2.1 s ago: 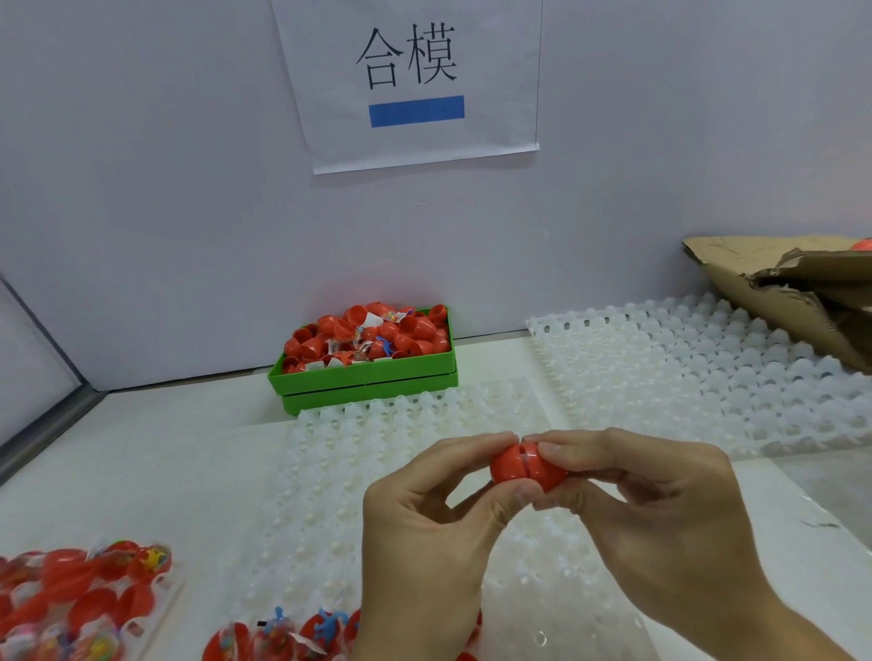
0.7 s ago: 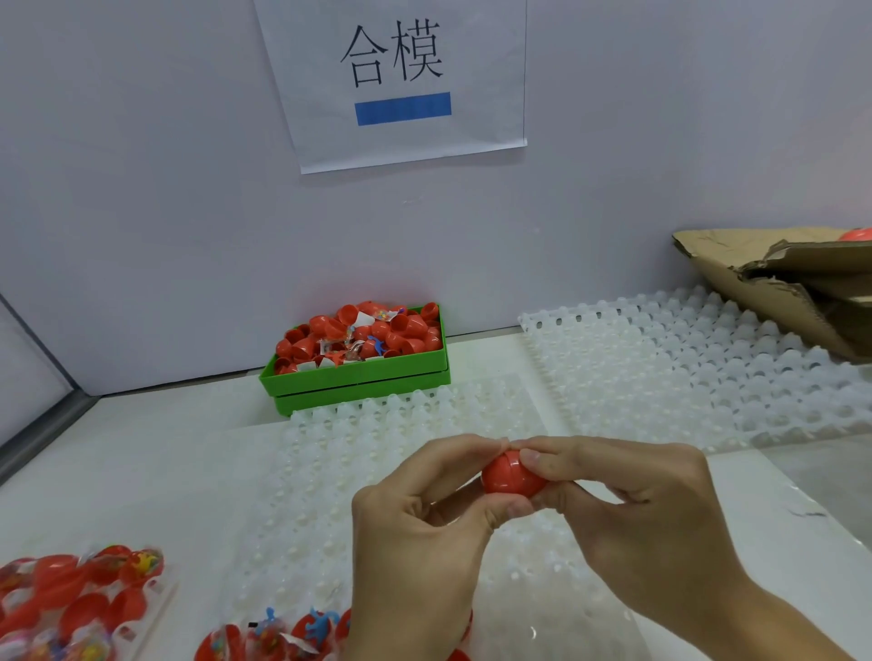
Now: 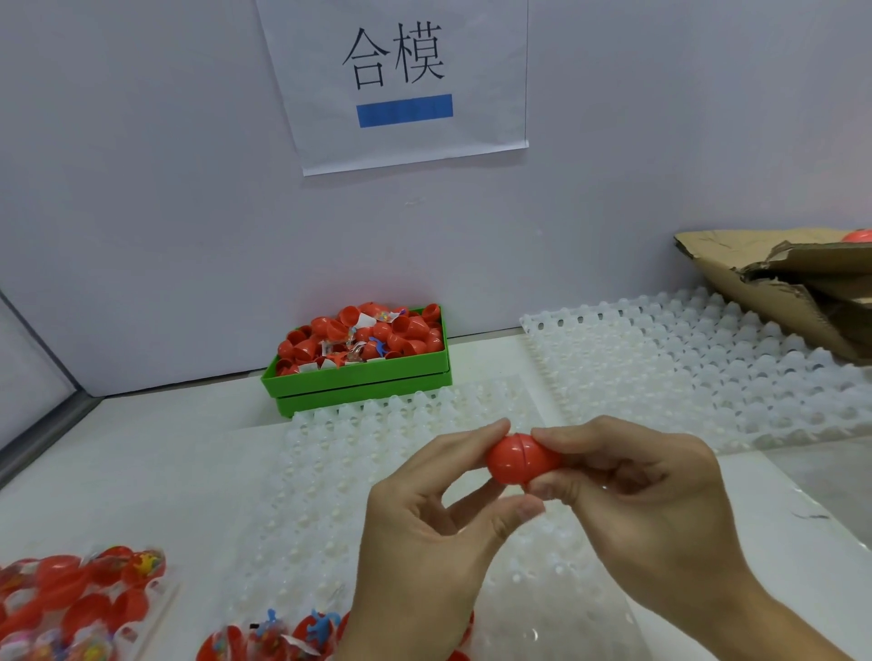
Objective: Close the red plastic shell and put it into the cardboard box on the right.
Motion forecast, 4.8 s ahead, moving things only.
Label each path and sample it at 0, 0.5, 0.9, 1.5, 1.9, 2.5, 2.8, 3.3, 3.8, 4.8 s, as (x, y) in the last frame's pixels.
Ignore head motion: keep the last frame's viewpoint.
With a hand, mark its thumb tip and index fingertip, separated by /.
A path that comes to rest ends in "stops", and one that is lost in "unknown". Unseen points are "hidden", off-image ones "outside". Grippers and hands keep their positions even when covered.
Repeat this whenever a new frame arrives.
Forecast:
red plastic egg shell with pink toy: (523, 459) (516, 462) (517, 463) (514, 466) (515, 473) (515, 475) (509, 467) (511, 478) (512, 483) (498, 458)
left hand: (545, 511)/(526, 423) (530, 497)/(519, 439) (522, 489)/(523, 430) (529, 501)/(519, 437) (529, 501)/(531, 442) (514, 495)/(513, 455) (536, 482)/(510, 410) (537, 510)/(526, 449) (545, 500)/(527, 439) (521, 486)/(506, 435)
right hand: (524, 484)/(531, 432) (532, 475)/(515, 430) (526, 482)/(521, 423) (524, 490)/(520, 429) (533, 491)/(519, 447) (487, 500)/(483, 472) (516, 498)/(493, 436) (521, 476)/(482, 448) (528, 509)/(490, 449) (522, 475)/(505, 428)

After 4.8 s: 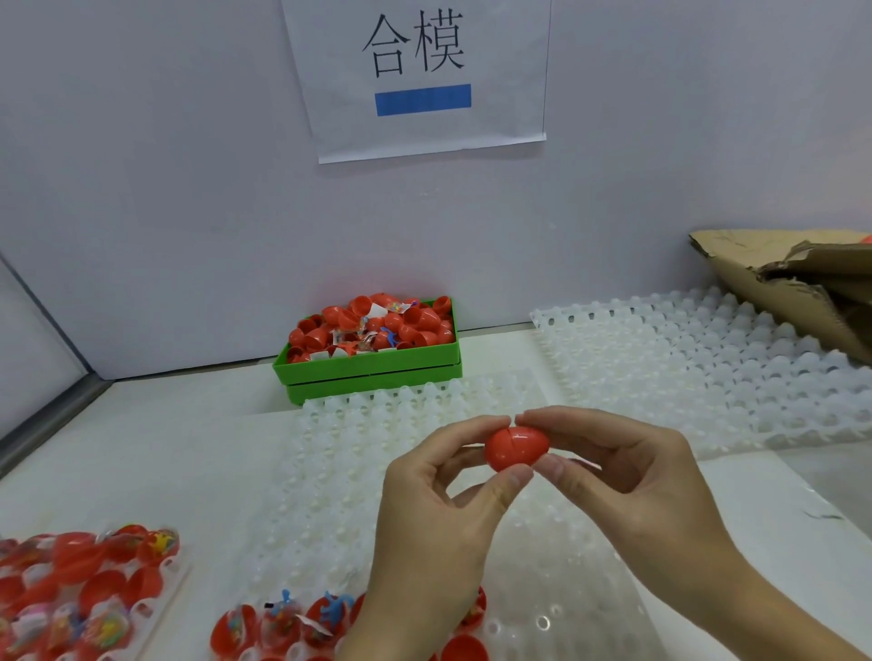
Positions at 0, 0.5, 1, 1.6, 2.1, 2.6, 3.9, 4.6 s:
red plastic egg shell with pink toy: (516, 447) (524, 447) (504, 445) (506, 453) (505, 465) (498, 471) (513, 458) (506, 469)
left hand: (539, 476)/(525, 425) (528, 475)/(524, 424) (498, 445)/(519, 413) (469, 435)/(511, 413) (537, 478)/(537, 464) (510, 460)/(523, 474) (528, 466)/(545, 444) (536, 477)/(529, 451)
right hand: (540, 464)/(523, 418) (559, 447)/(527, 417) (544, 445)/(501, 442) (541, 455)/(505, 455) (530, 463)/(499, 468) (525, 479)/(495, 465) (541, 463)/(503, 455) (537, 474)/(507, 465)

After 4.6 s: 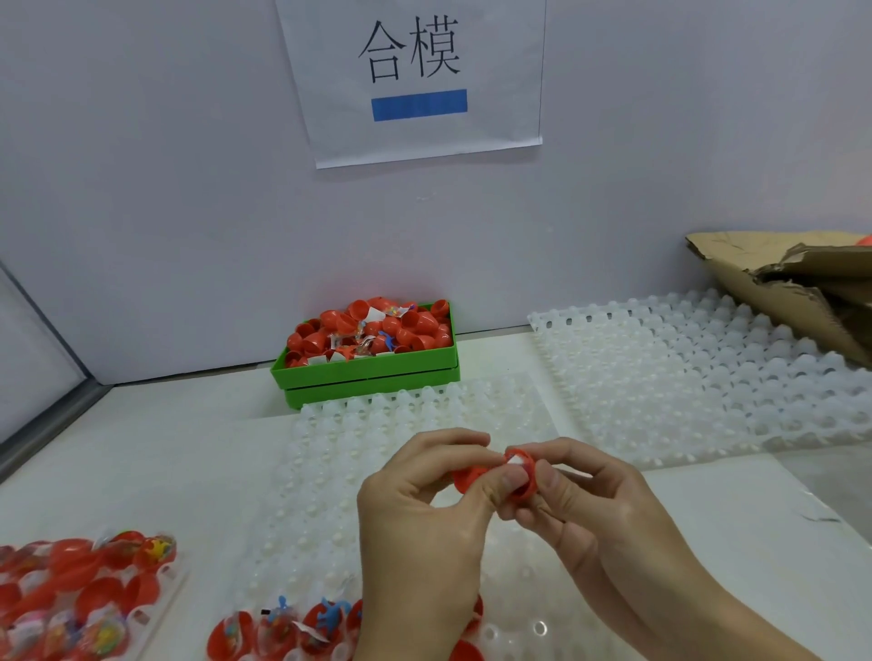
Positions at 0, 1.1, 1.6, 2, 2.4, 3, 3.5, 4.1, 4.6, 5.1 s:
red plastic egg shell with pink toy: (501, 474) (523, 470) (522, 467) (525, 453) (533, 454) (530, 462) (531, 462) (531, 471) stops
left hand: (531, 482)/(524, 456) (525, 476)/(540, 461) (528, 471)/(537, 453) (541, 490)/(515, 429) (543, 481)/(534, 434) (547, 490)/(527, 446) (549, 502)/(535, 436) (552, 514)/(543, 437) (523, 487)/(528, 432) (544, 496)/(536, 439)
right hand: (532, 479)/(502, 470) (558, 446)/(531, 464) (538, 454)/(532, 469) (549, 444)/(545, 464) (538, 452)/(527, 465) (531, 481)/(540, 435) (542, 487)/(547, 459) (534, 489)/(536, 463) (527, 484)/(516, 460) (513, 479)/(498, 455)

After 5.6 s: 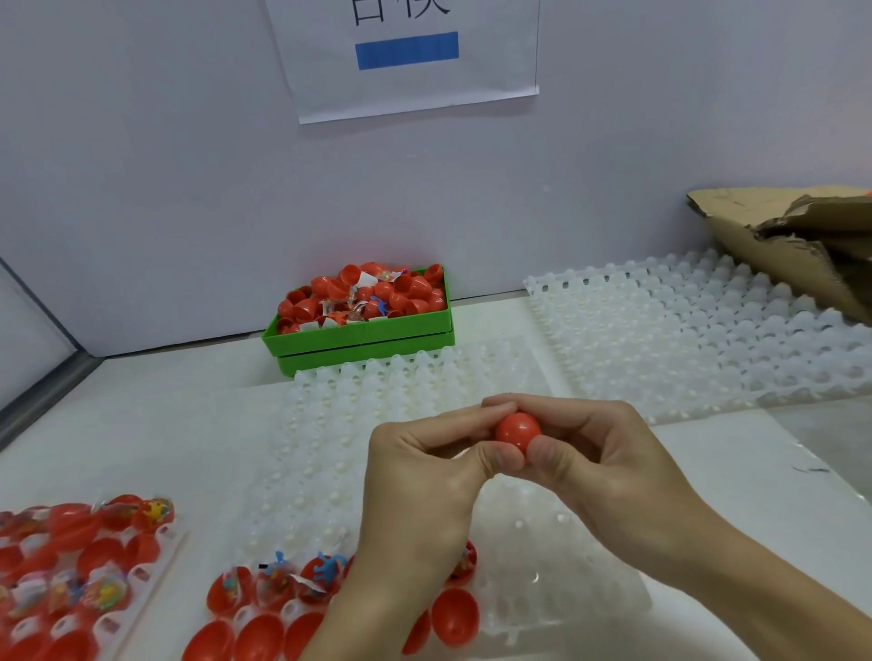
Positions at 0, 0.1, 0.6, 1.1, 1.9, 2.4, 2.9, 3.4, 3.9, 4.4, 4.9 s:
red plastic egg shell with pink toy: (518, 432) (519, 433) (401, 287) (337, 209) (279, 252) hidden hidden hidden hidden hidden hidden
red plastic egg shell with wrapped colorful toy: (456, 590) (456, 590) (456, 590) (456, 590) (456, 590) (456, 590) (456, 590) (456, 590) (456, 590) (450, 474) (441, 460)
left hand: (525, 447)/(520, 403) (522, 447)/(528, 406) (461, 381)/(490, 342) (332, 229)/(330, 188) (286, 253)/(281, 238) (298, 301)/(320, 308) (373, 443)/(380, 461) (399, 485)/(413, 493) (400, 483)/(417, 487) (456, 511)/(441, 421) (448, 490)/(450, 431)
right hand: (514, 437)/(481, 406) (509, 435)/(480, 412) (438, 370)/(409, 374) (350, 215)/(342, 204) (388, 234)/(370, 191) (466, 325)/(437, 327) (458, 492)/(438, 476) (465, 510)/(437, 479) (442, 586)/(394, 498) (453, 484)/(440, 417) (444, 485)/(446, 425)

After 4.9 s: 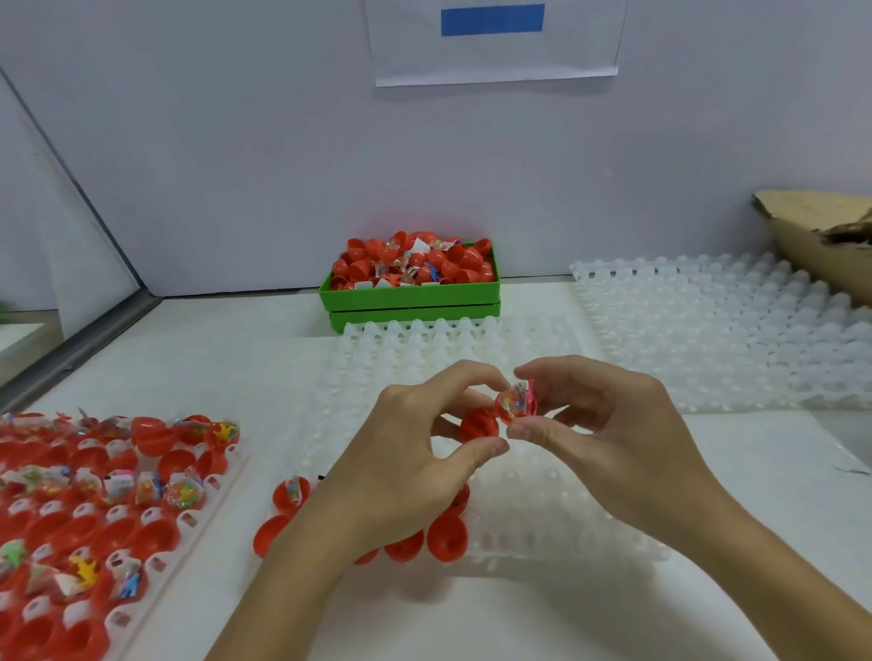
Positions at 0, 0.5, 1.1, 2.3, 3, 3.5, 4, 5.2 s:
red plastic egg shell with wrapped colorful toy: (499, 413) (499, 412) (501, 390) (511, 398) (508, 402) (514, 397) (514, 404) (512, 395)
left hand: (506, 439)/(517, 385) (508, 433)/(520, 366) (506, 414)/(493, 372) (521, 407)/(517, 375) (507, 403)/(511, 401) (516, 416)/(522, 373) (501, 394)/(527, 386) (520, 409)/(516, 365)
right hand: (504, 433)/(510, 380) (510, 429)/(504, 368) (517, 415)/(517, 375) (526, 414)/(524, 378) (519, 426)/(509, 388) (519, 415)/(517, 379) stops

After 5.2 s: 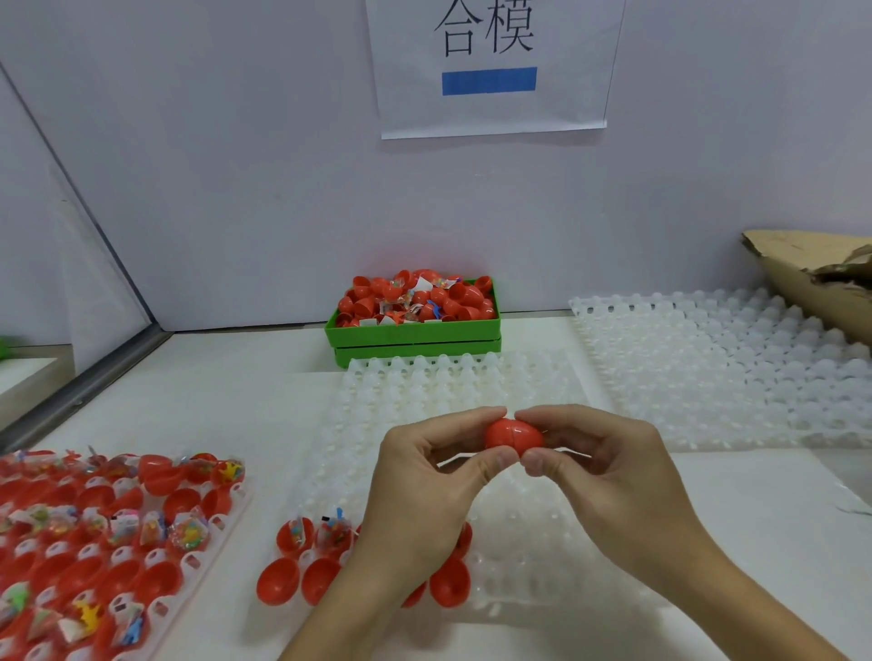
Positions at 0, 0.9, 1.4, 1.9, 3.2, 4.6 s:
red plastic egg shell with wrapped colorful toy: (512, 438) (510, 443) (525, 438) (517, 455) (510, 420) (508, 436)
left hand: (520, 451)/(515, 408) (524, 464)/(521, 418) (540, 451)/(522, 395) (512, 452)/(532, 427) (496, 424)/(519, 396) (512, 458)/(515, 401)
right hand: (520, 458)/(515, 418) (525, 452)/(506, 415) (520, 462)/(504, 412) (505, 474)/(483, 427) (533, 433)/(522, 405) (524, 461)/(508, 432)

